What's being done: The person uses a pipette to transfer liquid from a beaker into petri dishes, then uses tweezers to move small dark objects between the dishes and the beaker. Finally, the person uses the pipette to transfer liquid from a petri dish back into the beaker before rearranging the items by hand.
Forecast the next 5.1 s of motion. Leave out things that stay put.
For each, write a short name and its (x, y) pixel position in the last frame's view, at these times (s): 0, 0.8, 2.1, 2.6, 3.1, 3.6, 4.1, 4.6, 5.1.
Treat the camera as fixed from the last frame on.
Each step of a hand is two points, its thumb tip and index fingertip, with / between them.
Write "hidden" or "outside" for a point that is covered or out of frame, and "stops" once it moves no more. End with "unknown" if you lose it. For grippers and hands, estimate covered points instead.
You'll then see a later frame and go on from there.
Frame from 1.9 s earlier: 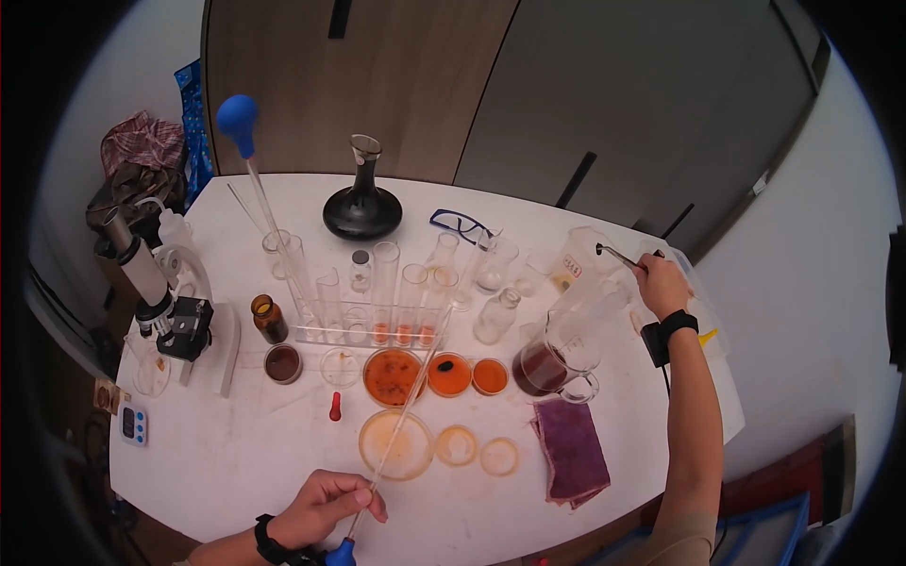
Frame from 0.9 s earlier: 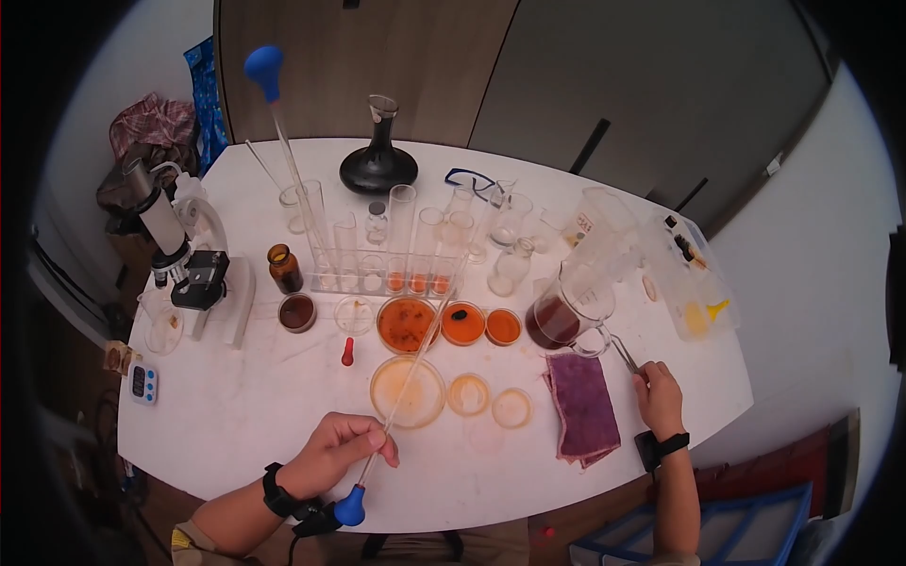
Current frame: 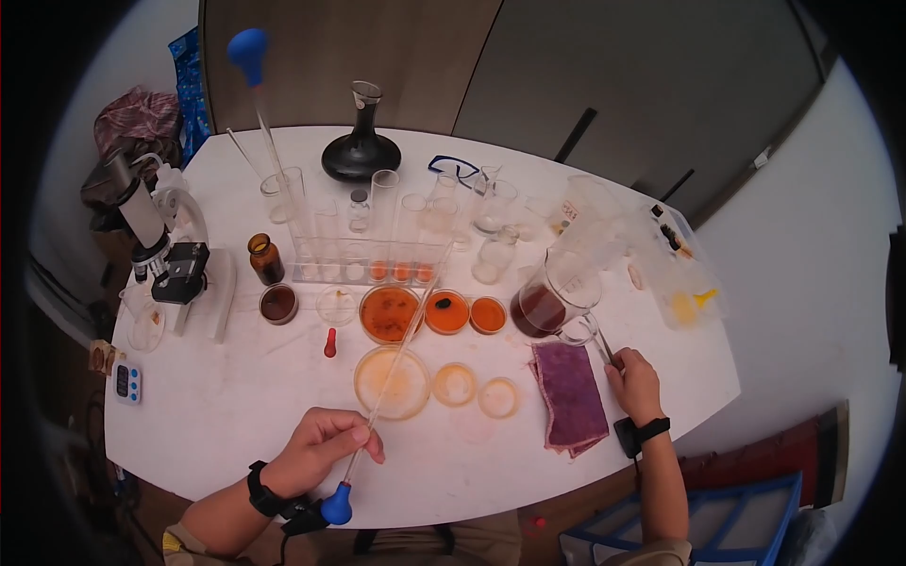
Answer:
metal tweezers: (606, 350) (587, 374) stops
small clear petri dish: (498, 398) (498, 397) (614, 260) (587, 253) (605, 260) (636, 303) (575, 385) stops
right hand: (610, 368)/(619, 364) (505, 425)/(521, 379) (616, 279)/(615, 235) (595, 264)/(574, 241) (609, 280)/(610, 235) (619, 323)/(641, 291) (572, 403)/(591, 368) (497, 399)/(505, 396) (457, 408)/(464, 354)

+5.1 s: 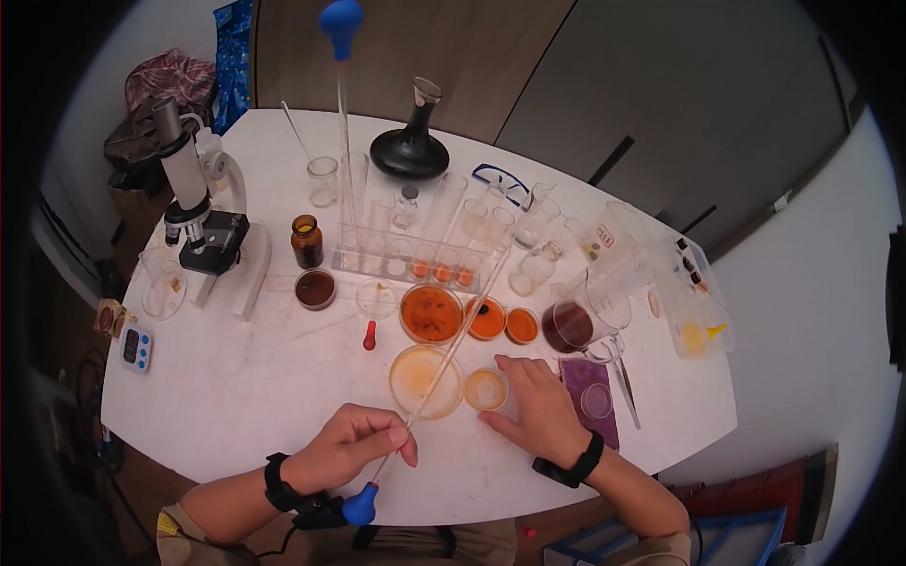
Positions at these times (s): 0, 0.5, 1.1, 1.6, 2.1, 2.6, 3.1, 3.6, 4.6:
small clear petri dish: (486, 389) (486, 390) (599, 340) (651, 278) (642, 282) (647, 391) (603, 438) stops
right hand: (490, 412)/(503, 360) (490, 412)/(501, 369) (593, 369)/(615, 324) (653, 291)/(650, 260) (642, 299)/(646, 266) (636, 409)/(660, 384) (594, 454)/(620, 430) (552, 446)/(579, 402) (426, 412)/(448, 343)

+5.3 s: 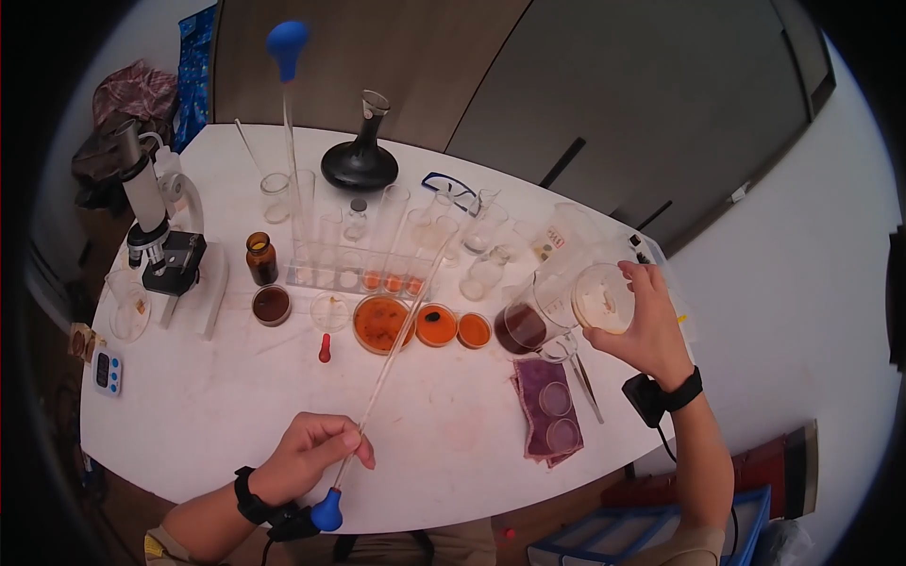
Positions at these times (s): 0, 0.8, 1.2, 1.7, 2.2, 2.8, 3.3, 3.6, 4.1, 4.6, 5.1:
small clear petri dish: (555, 399) (555, 399) (555, 399) (555, 399) (555, 399) (555, 399) (555, 399) (555, 399) (556, 399) (515, 411) (447, 416)
large clear petri dish: (606, 299) (580, 272) (583, 266) (630, 281) (442, 412) (386, 414) (379, 412) stops
right hand: (595, 331)/(624, 266) (586, 276)/(575, 237) (587, 279)/(568, 231) (617, 310)/(653, 250) (442, 452)/(454, 364) (386, 449)/(395, 370) (387, 452)/(404, 368) (512, 420)/(533, 369) (549, 413)/(568, 374) (515, 427)/(528, 382) (449, 433)/(451, 387)

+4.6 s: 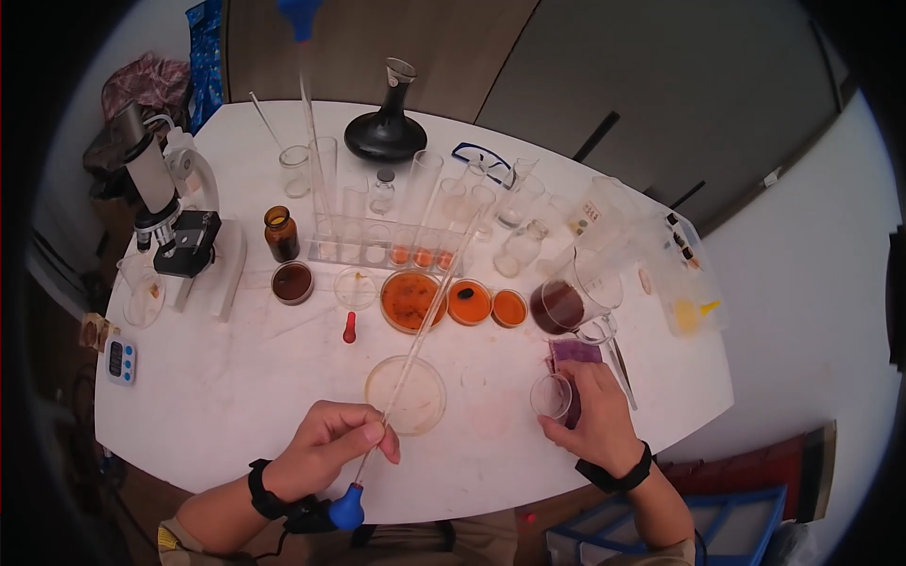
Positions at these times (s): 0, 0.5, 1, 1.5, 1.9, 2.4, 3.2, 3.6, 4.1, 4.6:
long glass pipette with blue bulb: (410, 357) (411, 355) (406, 357) (403, 362) (409, 355) (416, 354) (505, 385) (432, 378) (423, 377) hidden
metal tweezers: (623, 374) (623, 374) (623, 374) (623, 374) (623, 374) (623, 374) (623, 374) (620, 356) (669, 337) (552, 281)
small clear petri dish: (551, 396) (479, 400) stops
small clear petri dish: (595, 423) (595, 423) (595, 423) (600, 423) (542, 407) (520, 405) stops
right hand: (551, 415)/(567, 367) (481, 420)/(486, 371) (564, 423)/(584, 369) (592, 441)/(610, 401) (543, 427)/(553, 380) (517, 436)/(530, 383) (645, 395)/(654, 383) (623, 379)/(634, 371) (676, 358)/(676, 359) (621, 291)/(609, 274)

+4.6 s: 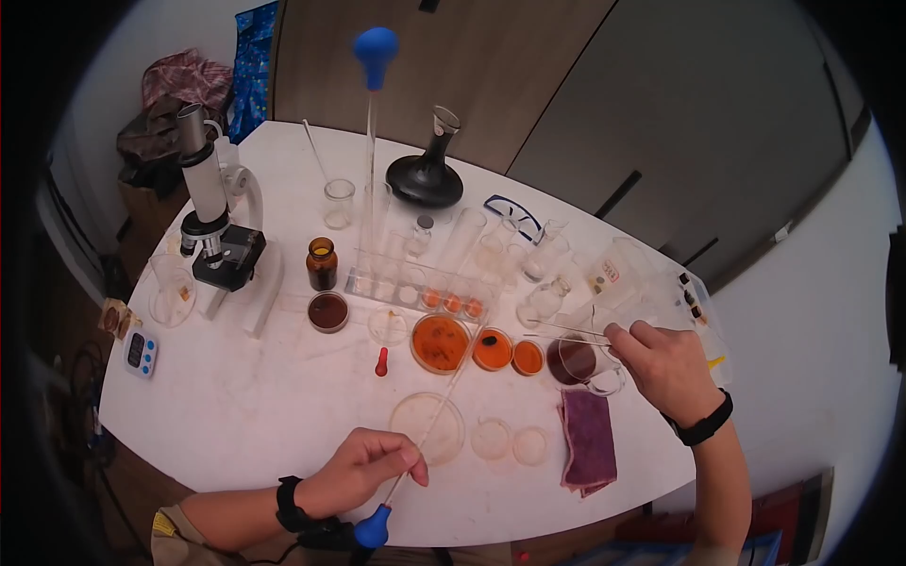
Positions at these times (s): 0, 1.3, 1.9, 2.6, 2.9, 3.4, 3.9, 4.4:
long glass pipette with blue bulb: hidden hidden (445, 400) (442, 403) (448, 387) (460, 372) (451, 384) (448, 403)
metal tweezers: (573, 337) (520, 333) (533, 339) (639, 297) (715, 267) (663, 264) (718, 311) (621, 439)
small dark oval lump: (490, 341) (493, 341) (504, 343) (590, 281) (684, 244) (637, 254) hidden hidden
right hand: (633, 348)/(624, 334) (561, 337)/(552, 326) (577, 348)/(572, 338) (670, 318)/(674, 316) (726, 296)/(729, 294) (676, 277)/(678, 277) (719, 340)/(715, 337) (628, 459)/(631, 452)

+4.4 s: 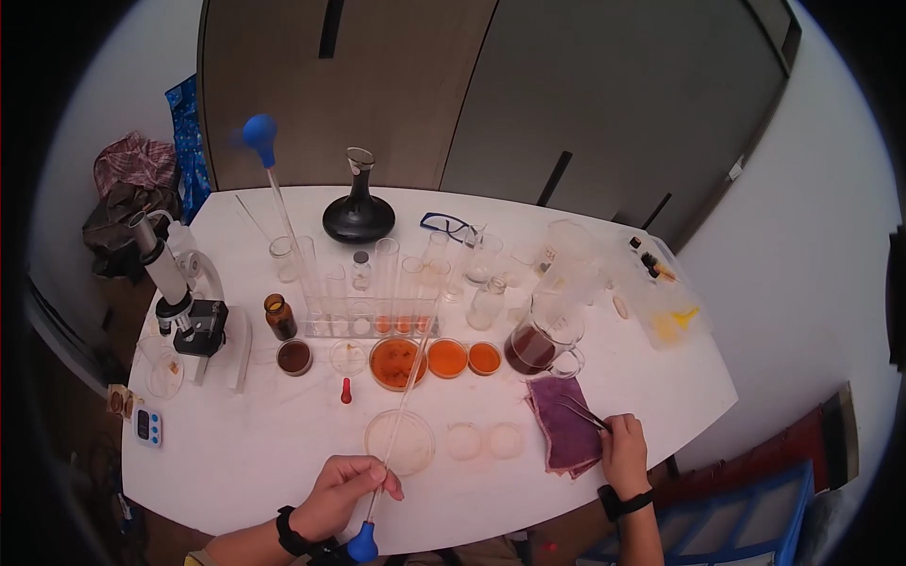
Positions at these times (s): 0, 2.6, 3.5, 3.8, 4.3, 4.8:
long glass pipette with blue bulb: (401, 415) hidden (540, 409) (536, 404) stops

